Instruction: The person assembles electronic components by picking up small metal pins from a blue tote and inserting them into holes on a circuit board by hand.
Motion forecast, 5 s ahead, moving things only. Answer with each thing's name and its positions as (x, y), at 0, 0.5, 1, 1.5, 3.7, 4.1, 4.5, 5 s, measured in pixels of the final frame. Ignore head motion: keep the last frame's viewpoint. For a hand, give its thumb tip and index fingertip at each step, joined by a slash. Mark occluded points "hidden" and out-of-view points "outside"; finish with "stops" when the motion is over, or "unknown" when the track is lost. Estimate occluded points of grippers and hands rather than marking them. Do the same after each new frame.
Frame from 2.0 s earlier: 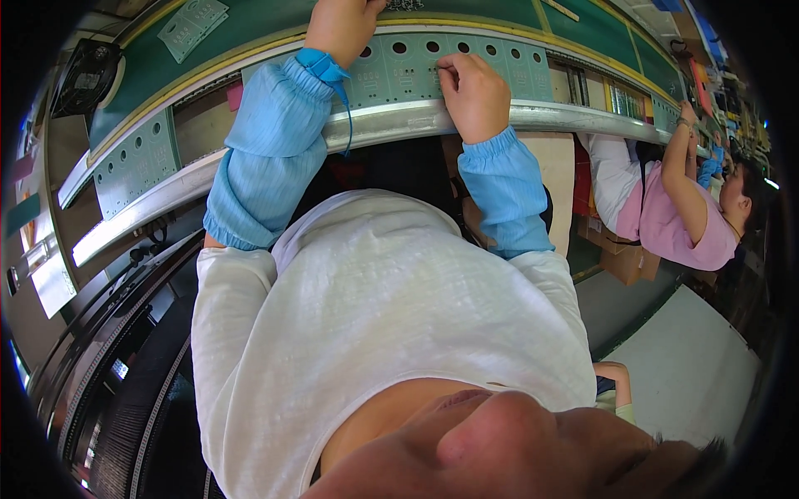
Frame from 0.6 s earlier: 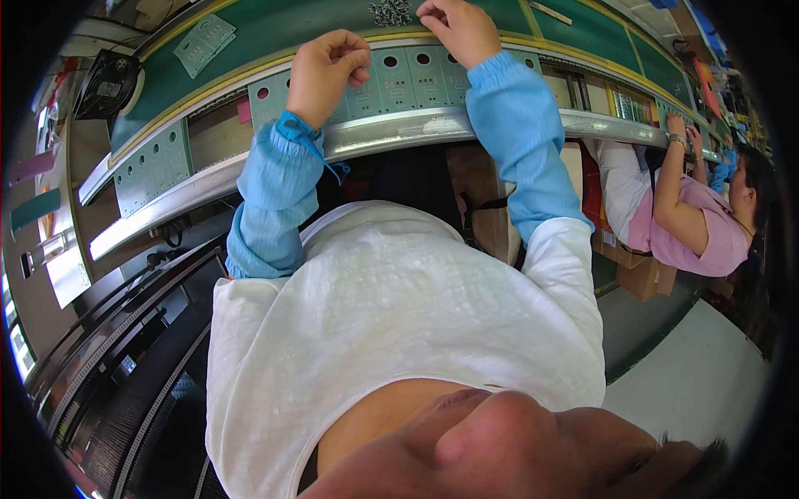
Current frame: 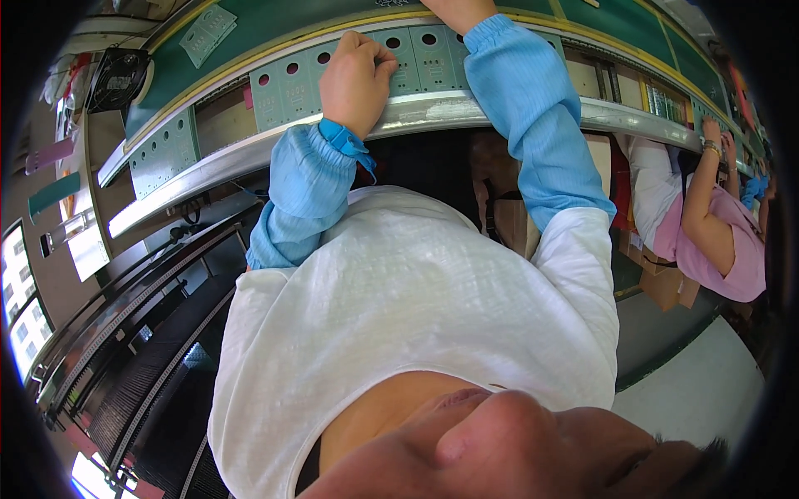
left hand: (390, 64)/(386, 61) (382, 64)/(375, 63) (367, 78)/(363, 70) (365, 95)/(390, 66) (374, 92)/(389, 60) (363, 84)/(381, 56) outside outside

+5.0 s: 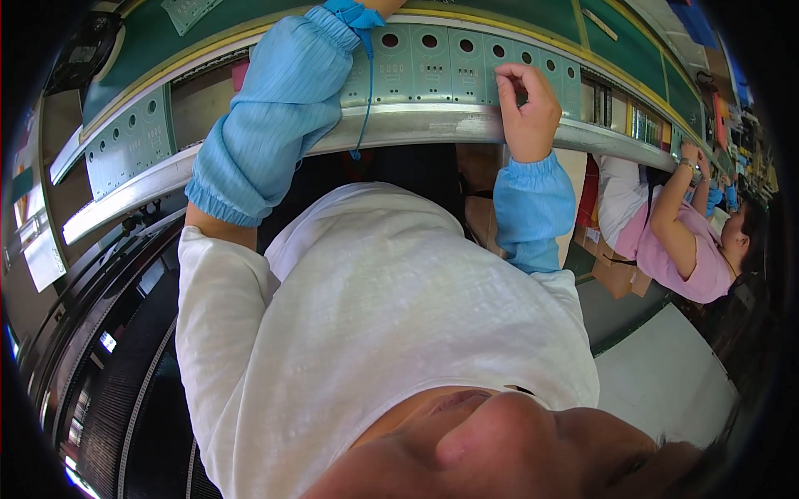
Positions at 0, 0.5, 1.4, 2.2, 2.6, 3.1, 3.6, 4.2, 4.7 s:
left hand: outside outside (381, 114)/(387, 108) (380, 118)/(393, 103) (378, 108)/(387, 96) (382, 108)/(389, 95) (378, 113)/(394, 103) (380, 77)/(387, 69) (408, 60)/(403, 57)
right hand: (501, 79)/(502, 72) (503, 78)/(503, 70) (504, 77)/(505, 71) (485, 77)/(487, 72) (482, 78)/(485, 71) (478, 78)/(479, 72) (494, 82)/(488, 69) (485, 84)/(479, 67) (471, 72)/(475, 70)

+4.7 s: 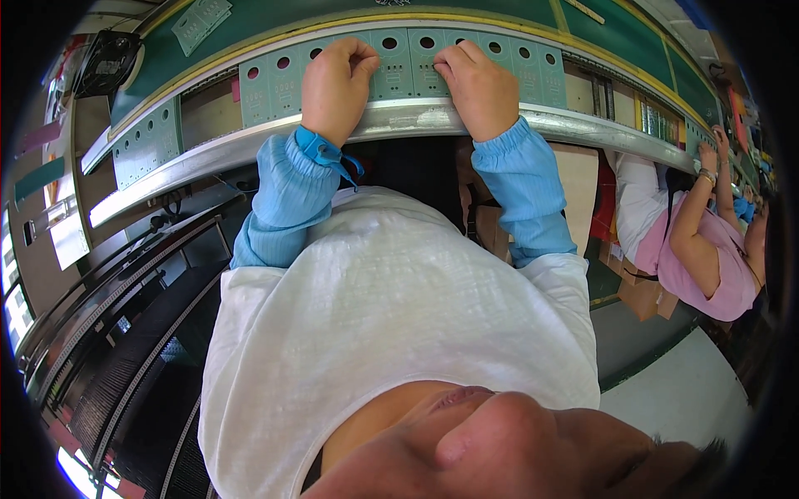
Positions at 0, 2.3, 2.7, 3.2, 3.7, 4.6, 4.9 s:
green five-hole circuit board panel: (321, 75) (304, 72) (461, 64) (606, 93) stops
green five-hole circuit board panel: (494, 69) (489, 67) (606, 100) (676, 134) (654, 118) stops
green five-hole circuit board panel: (145, 146) (147, 144) (154, 140) (156, 131) (180, 127) (317, 71) (467, 63)
green five-hole circuit board panel: hidden hidden hidden hidden hidden (196, 117) (245, 96)
left hand: (373, 64)/(370, 61) (157, 114)/(141, 106) (138, 142)/(121, 151) (139, 140)/(121, 149) (163, 131)/(142, 139) (234, 126)/(211, 109) (230, 125)/(215, 107)
right hand: (437, 68)/(441, 65) (259, 150)/(250, 114) (384, 115)/(389, 86) (559, 105)/(570, 97) (266, 110)/(254, 83) (375, 65)/(365, 59) (517, 72)/(509, 60)

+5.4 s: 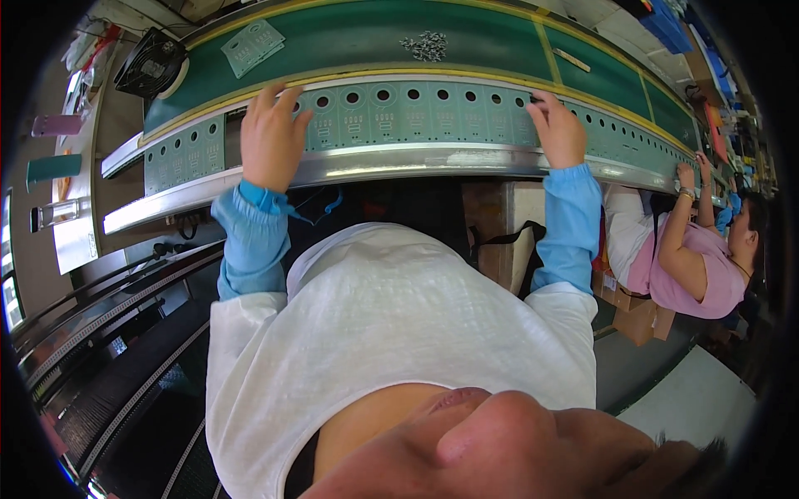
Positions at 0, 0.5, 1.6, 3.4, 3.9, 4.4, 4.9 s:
green five-hole circuit board panel: (494, 116) (470, 113) stops
green five-hole circuit board panel: (352, 117) (322, 121) stops
left hand: (311, 112)/(306, 89) (405, 53)/(399, 48) (409, 48)/(409, 42) (381, 97)/(383, 89) (383, 99)/(385, 91) (377, 95)/(383, 88) (376, 93)/(378, 88)
right hand: (523, 108)/(530, 96) (444, 39)/(445, 38) (452, 105)/(450, 98) (415, 121)/(415, 114) (411, 118)/(414, 114) (420, 140)/(410, 118) (416, 114)/(412, 107)

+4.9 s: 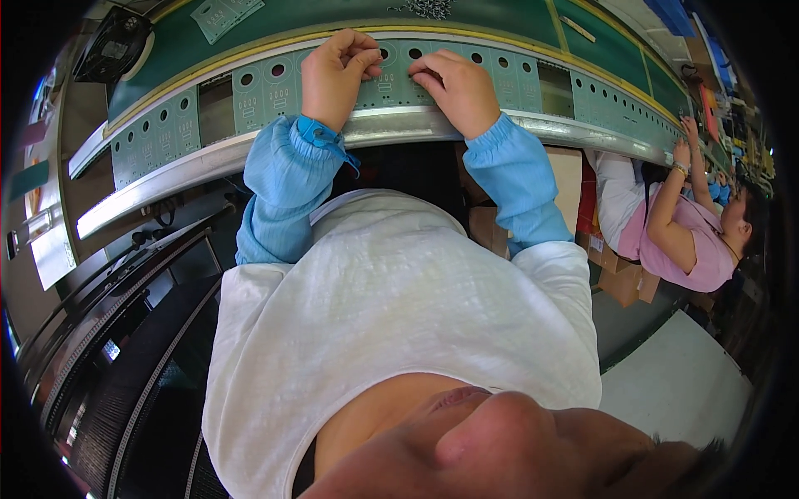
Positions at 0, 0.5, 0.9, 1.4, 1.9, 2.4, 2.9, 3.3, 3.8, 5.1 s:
left hand: (374, 52)/(376, 47) (376, 65)/(376, 65) (384, 74)/(380, 72) (383, 74)/(376, 72) (367, 93)/(384, 66) (367, 96)/(385, 69) (358, 101)/(368, 87) (372, 121)/(375, 105) (400, 140)/(398, 103) (397, 140)/(396, 104)
right hand: (418, 76)/(414, 68) (406, 78)/(411, 74) (454, 23)/(457, 19) outside outside outside outside outside (414, 72)/(418, 66) (419, 78)/(434, 77)

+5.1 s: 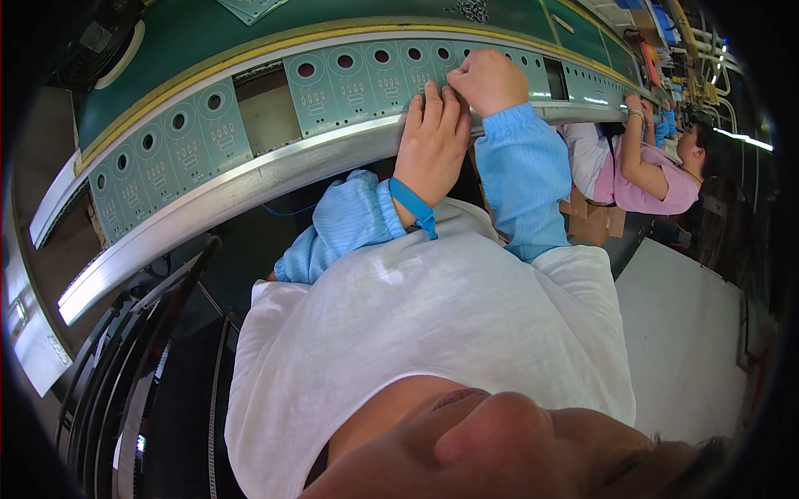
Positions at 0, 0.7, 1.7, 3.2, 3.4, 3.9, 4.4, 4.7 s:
left hand: (461, 135)/(458, 101) (462, 139)/(465, 101) (460, 140)/(464, 102) (462, 137)/(460, 102) (461, 138)/(461, 103) (459, 137)/(464, 101) (462, 135)/(467, 100) (445, 36)/(436, 24)
right hand: (459, 75)/(469, 74) (471, 76)/(464, 68) (454, 77)/(456, 72) (456, 77)/(456, 73) (460, 81)/(458, 72) (466, 95)/(454, 74) (485, 3)/(485, 1) outside

